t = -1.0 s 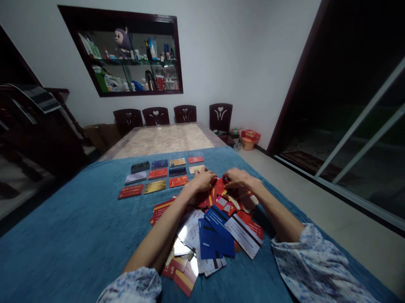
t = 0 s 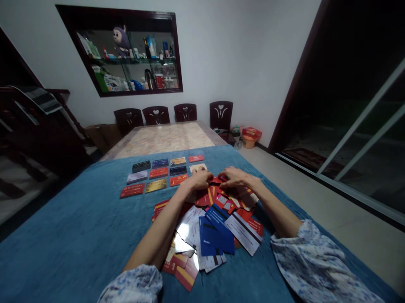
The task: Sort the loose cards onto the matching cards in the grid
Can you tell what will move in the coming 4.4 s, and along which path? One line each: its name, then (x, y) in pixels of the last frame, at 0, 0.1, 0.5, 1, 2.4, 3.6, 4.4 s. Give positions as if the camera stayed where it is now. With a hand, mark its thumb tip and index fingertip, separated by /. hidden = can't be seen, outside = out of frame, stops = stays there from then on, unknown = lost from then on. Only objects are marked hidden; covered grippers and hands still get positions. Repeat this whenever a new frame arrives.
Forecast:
red card with gold emblem: (216, 180) (216, 180) (216, 178) (216, 175) (211, 172) (208, 175) (207, 169)
left hand: (207, 183)/(213, 182) (207, 182)/(213, 182) (203, 180)/(210, 182) (201, 180)/(207, 181) (203, 172)/(208, 173) (199, 177)/(204, 171) (202, 175)/(202, 167)
right hand: (221, 186)/(218, 180) (223, 185)/(218, 180) (225, 179)/(221, 180) (225, 178)/(223, 178) (215, 171)/(212, 171) (216, 179)/(214, 175) (215, 174)/(210, 165)

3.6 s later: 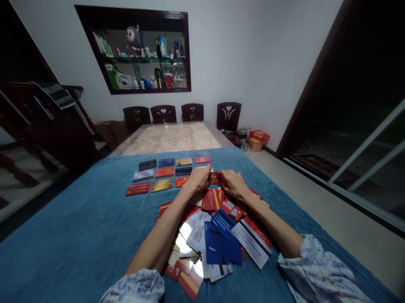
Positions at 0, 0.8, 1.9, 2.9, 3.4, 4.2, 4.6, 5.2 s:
red card with gold emblem: (215, 178) (213, 170) (204, 157) stops
left hand: (205, 179)/(210, 173) (208, 177)/(208, 169) (199, 164)/(199, 159) (197, 164)/(198, 162) (196, 166)/(197, 163) (196, 167)/(197, 163) (197, 167)/(199, 161) (197, 171)/(199, 167)
right hand: (223, 182)/(220, 178) (222, 177)/(217, 167) (211, 163)/(210, 157) (210, 163)/(208, 159) (211, 162)/(207, 161) (211, 163)/(207, 160) (213, 161)/(208, 156) (215, 166)/(211, 167)

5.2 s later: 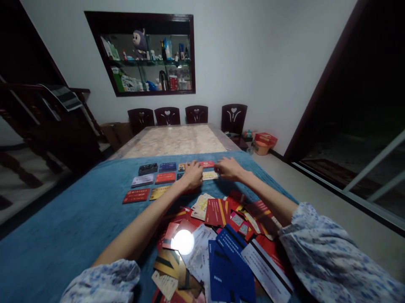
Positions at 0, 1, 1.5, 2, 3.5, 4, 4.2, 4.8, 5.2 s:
dark red card with yellow stripe: (218, 212) (219, 216) (219, 213) (220, 213) (221, 207) (217, 200) (216, 199) (214, 196) (213, 193)
left hand: (200, 177)/(203, 173) (213, 215)/(215, 216) (209, 217)/(212, 220) (220, 218)/(210, 220) (214, 219)/(209, 226) (200, 204)/(207, 204) (200, 201)/(207, 200) (201, 201)/(209, 190) (202, 197)/(207, 191)
right hand: (220, 173)/(216, 173) (226, 205)/(213, 205) (228, 208)/(216, 207) (227, 208)/(220, 208) (228, 212)/(216, 206) (228, 200)/(223, 201) (227, 199)/(218, 194) (226, 193)/(217, 183) (227, 195)/(217, 190)

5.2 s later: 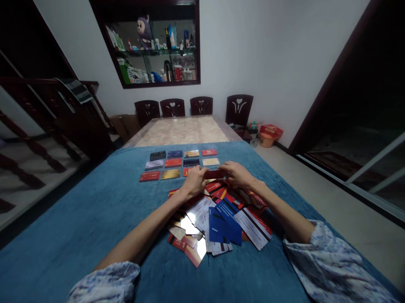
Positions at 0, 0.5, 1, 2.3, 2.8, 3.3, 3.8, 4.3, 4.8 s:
dark red card with yellow stripe: (214, 174) (216, 170) (213, 171) (190, 178) (171, 179) (155, 178) (150, 178) stops
left hand: (205, 177)/(209, 173) (205, 178)/(209, 163) (205, 178)/(208, 166) (179, 186)/(186, 177) (162, 186)/(168, 177) (146, 185)/(154, 176) (141, 184)/(149, 178) stops
right hand: (226, 176)/(217, 172) (225, 168)/(220, 167) (220, 174)/(216, 165) (199, 185)/(197, 174) (181, 185)/(181, 176) (164, 183)/(165, 175) (158, 182)/(160, 176) stops

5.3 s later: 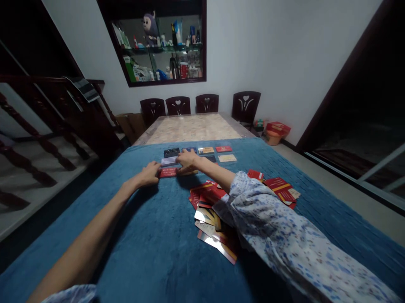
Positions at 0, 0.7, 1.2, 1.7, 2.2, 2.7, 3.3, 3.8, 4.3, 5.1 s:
white card with black stripe: (289, 224) (289, 224) (289, 224) (293, 226) (272, 208) (259, 204) (256, 200) (257, 194) (253, 188) (256, 180)
left hand: (157, 179)/(164, 169) (190, 174)/(194, 174) (227, 188)/(230, 188) (264, 212)/(277, 212) (253, 210)/(255, 205) (242, 204)/(248, 198) (243, 200)/(242, 196) (242, 189)/(239, 195) (233, 188)/(239, 188) (235, 184)/(238, 188)
right hand: (179, 172)/(179, 166) (221, 167)/(220, 170) (249, 182)/(248, 183) (256, 184)/(257, 186) (257, 184)/(256, 187) (255, 201)/(253, 194) (254, 202)/(250, 194) (259, 192)/(252, 193) (261, 189)/(257, 191) (257, 175)/(253, 173)

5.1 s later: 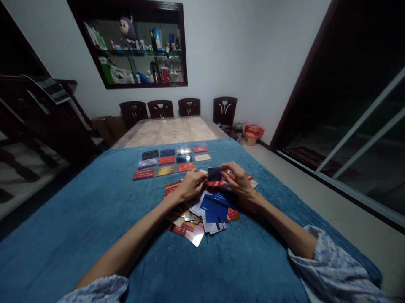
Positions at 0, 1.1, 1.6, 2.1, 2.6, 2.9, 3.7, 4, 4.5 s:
white card with black stripe: (215, 174) (208, 177) (207, 175) (207, 174) (207, 174) (206, 175) (185, 174) (174, 173) (159, 169)
left hand: (204, 181)/(207, 184) (197, 178)/(202, 173) (195, 178)/(202, 170) (195, 176)/(201, 169) (196, 182)/(201, 169) (196, 182)/(200, 171) (175, 182)/(180, 172) (165, 180)/(169, 172) (151, 177)/(155, 170)
right hand: (221, 171)/(218, 170) (220, 176)/(213, 172) (218, 177)/(211, 170) (214, 179)/(210, 166) (213, 180)/(210, 167) (212, 182)/(210, 169) (192, 180)/(188, 169) (181, 179)/(178, 170) (165, 173)/(165, 167)

